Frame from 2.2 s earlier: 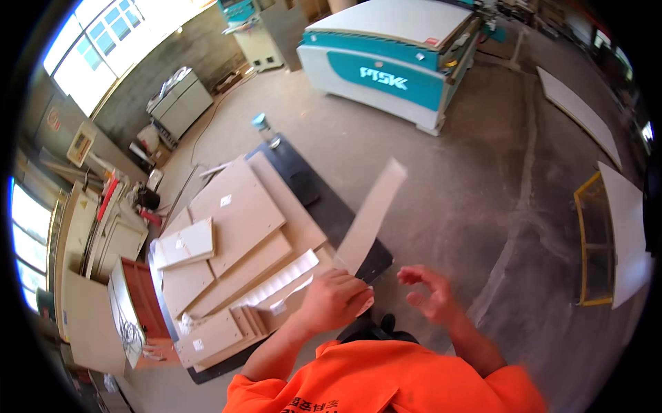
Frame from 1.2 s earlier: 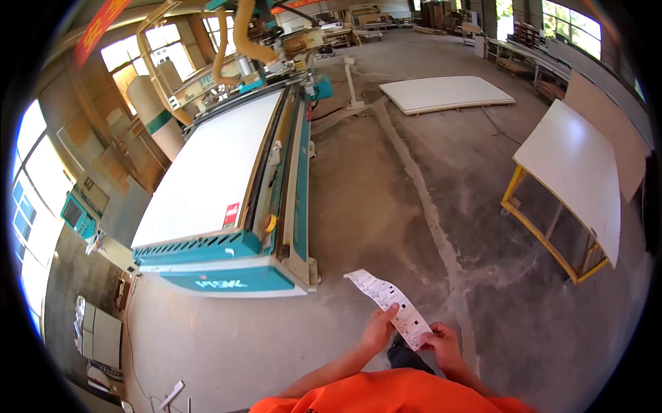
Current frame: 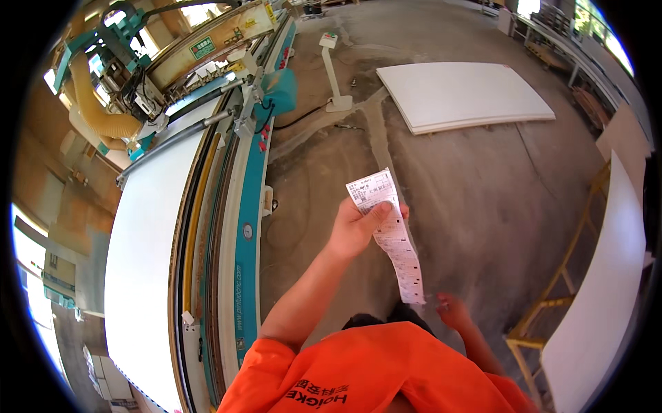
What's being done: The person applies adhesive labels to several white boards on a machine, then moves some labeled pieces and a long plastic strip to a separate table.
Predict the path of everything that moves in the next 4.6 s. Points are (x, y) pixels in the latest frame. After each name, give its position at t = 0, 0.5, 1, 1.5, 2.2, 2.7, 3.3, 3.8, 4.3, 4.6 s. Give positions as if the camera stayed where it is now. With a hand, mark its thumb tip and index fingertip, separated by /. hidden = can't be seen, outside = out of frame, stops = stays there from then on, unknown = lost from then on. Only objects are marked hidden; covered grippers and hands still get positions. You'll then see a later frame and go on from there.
long white label strip: (391, 229) (410, 94) (401, 57) (373, 24) (343, 14) (334, 6) (303, 17) (288, 18) (286, 19) (282, 18)
small printed adhesive label: hidden hidden hidden hidden hidden hidden (308, 5) (282, 17) (269, 20) (272, 23)
left hand: (387, 204)/(397, 204) (409, 94)/(414, 95) (401, 59)/(400, 62) (373, 23)/(375, 26) (347, 14)/(347, 16) (332, 4)/(333, 5) (304, 17)/(304, 18) (289, 17)/(289, 18) (287, 18)/(287, 19) (283, 17)/(282, 18)
right hand: (440, 306)/(440, 298) (420, 96)/(418, 93) (406, 53)/(406, 54) (382, 23)/(381, 22) (346, 11)/(344, 10) (336, 5)/(336, 5) (310, 5)/(311, 6) (284, 18)/(284, 18) (270, 22)/(269, 22) (273, 25)/(273, 24)

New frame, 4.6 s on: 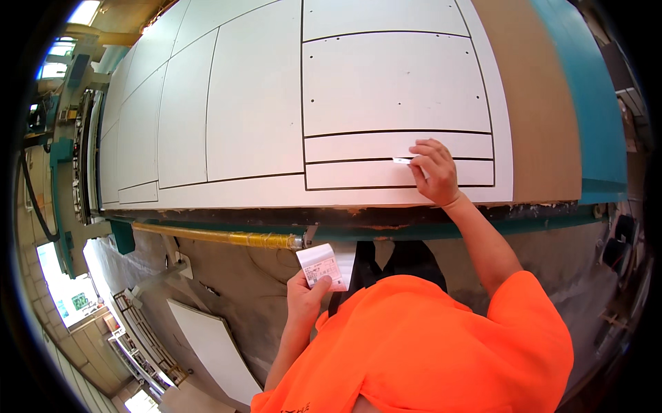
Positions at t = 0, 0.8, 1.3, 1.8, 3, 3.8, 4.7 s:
long white label strip: (323, 267) (341, 257) (348, 238) (374, 259) (348, 262) (344, 233) (343, 231)
left hand: (326, 279)/(330, 269) (346, 267)/(348, 258) (351, 246)/(358, 239) (376, 263)/(380, 251) (350, 269)/(352, 259) (348, 243)/(349, 230) (354, 239)/(358, 232)
right hand: (419, 160)/(421, 160) (391, 214)/(388, 174) (371, 257)/(363, 238) (385, 237)/(381, 233) (417, 158)/(414, 146) (374, 232)/(373, 225) (358, 221)/(349, 212)

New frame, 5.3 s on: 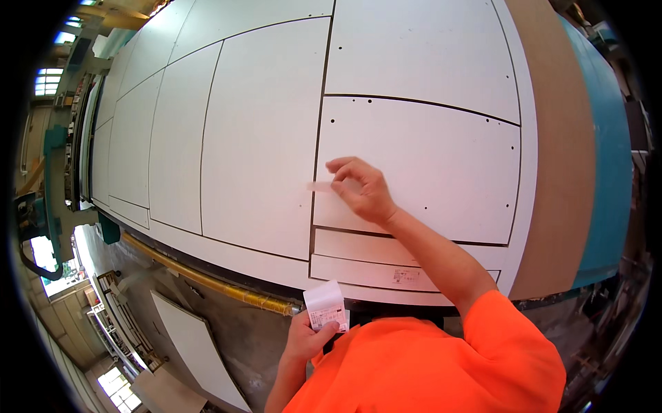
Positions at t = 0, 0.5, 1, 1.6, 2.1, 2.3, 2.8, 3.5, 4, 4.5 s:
long white label strip: (327, 307) (312, 288) (327, 297) (299, 325) (207, 324) (177, 318) (154, 306) (182, 254) (196, 260) (213, 267)
small printed adhesive label: (321, 187) (399, 161) (406, 159) stops
left hand: (335, 325)/(336, 313) (321, 302)/(322, 287) (337, 306)/(339, 289) (305, 338)/(309, 323) (214, 338)/(216, 327) (183, 331)/(183, 320) (160, 319)/(159, 307) (184, 273)/(187, 258) (199, 269)/(205, 260) (214, 275)/(216, 264)
right hand: (342, 184)/(345, 180) (406, 188)/(406, 160) (384, 284)/(378, 268) (344, 332)/(344, 325) (223, 350)/(213, 349) (191, 336)/(181, 334) (158, 322)/(146, 318) (186, 266)/(177, 252) (202, 263)/(191, 254) (206, 215)/(207, 213)

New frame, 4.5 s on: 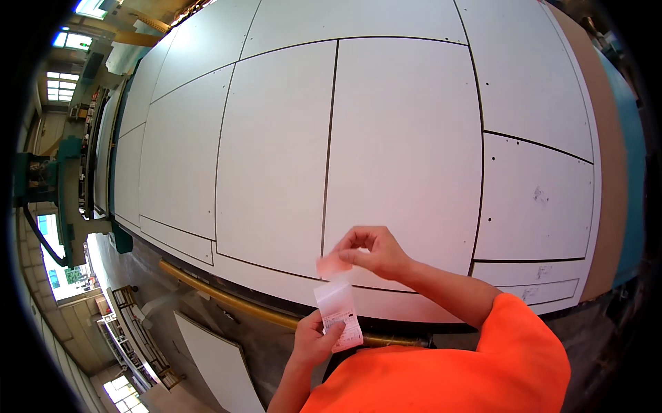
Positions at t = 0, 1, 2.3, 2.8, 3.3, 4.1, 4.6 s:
long white label strip: (338, 314) (302, 328) (245, 293) (242, 294) (191, 309) (170, 309) (178, 318)
small printed adhesive label: (333, 264) (408, 163) stops
small printed adhesive label: hidden hidden (209, 256) (306, 116) (282, 160) stops
left hand: (343, 324)/(342, 310) (296, 332)/(295, 317) (242, 299)/(247, 286) (238, 296)/(241, 284) (190, 313)/(190, 301) (176, 314)/(180, 309) (183, 320)/(186, 317)
right hand: (343, 255)/(342, 253) (418, 214)/(417, 183) (236, 249)/(237, 249) (330, 112)/(330, 110) (319, 193)/(310, 165) (172, 314)/(160, 307) (173, 306)/(175, 304)

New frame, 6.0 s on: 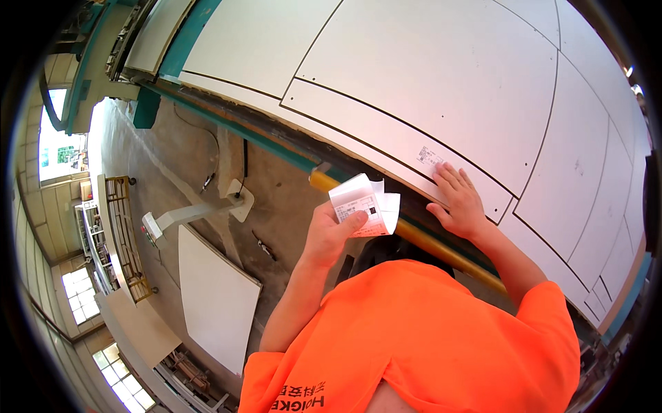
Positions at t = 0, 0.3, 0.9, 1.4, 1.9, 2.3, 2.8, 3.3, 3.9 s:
long white label strip: (362, 206) (382, 181) (418, 155) (387, 157) (347, 167) (350, 160) (325, 158) (252, 132) (236, 89)
small printed adhesive label: hidden hidden hidden (419, 70) (449, 9) (448, 27) (446, 51) stops
left hand: (362, 214)/(366, 199) (388, 203)/(391, 190) (411, 167)/(417, 167) (387, 177)/(390, 171) (352, 182)/(357, 177) (353, 174)/(359, 165) (328, 166)/(334, 151) (260, 138)/(269, 130) (235, 98)/(244, 88)
right hand: (430, 207)/(434, 175) (406, 200)/(405, 198) (434, 158)/(433, 145) (426, 79)/(427, 78) (455, 17)/(455, 15) (446, 81)/(446, 53) (376, 167)/(371, 157) (260, 128)/(248, 114) (234, 73)/(229, 60)

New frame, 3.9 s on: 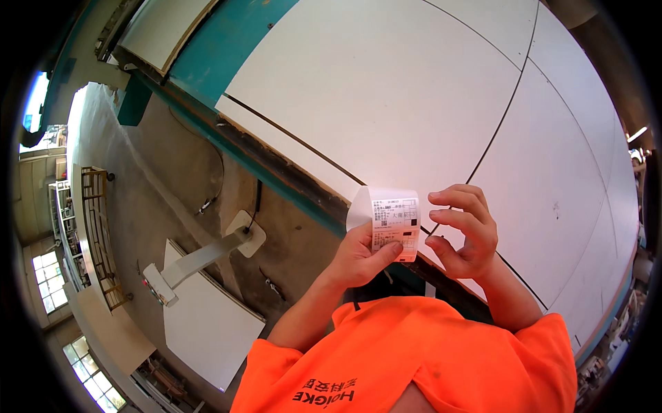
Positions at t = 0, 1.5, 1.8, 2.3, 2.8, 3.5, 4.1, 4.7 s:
long white label strip: (391, 223) (362, 229) (354, 219) (355, 254) (468, 341) (507, 384) (537, 362) (553, 352)
small printed adhesive label: hidden (391, 60) (408, 85) (414, 92) (414, 92) hidden hidden hidden
small printed adhesive label: hidden hidden hidden hidden hidden hidden (578, 375) (610, 277)
left hand: (397, 246)/(406, 228) (367, 251)/(371, 243) (354, 235)/(357, 224) (362, 264)/(364, 248) (463, 343)/(466, 336) (507, 381)/(509, 377) (536, 366)/(536, 362) (557, 350)/(553, 343)
right hand: (433, 235)/(437, 217) (407, 66)/(406, 64) (415, 109)/(417, 90) (431, 202)/(433, 178) (479, 353)/(483, 344) (516, 387)/(520, 385) (573, 365)/(572, 364) (606, 276)/(605, 274)

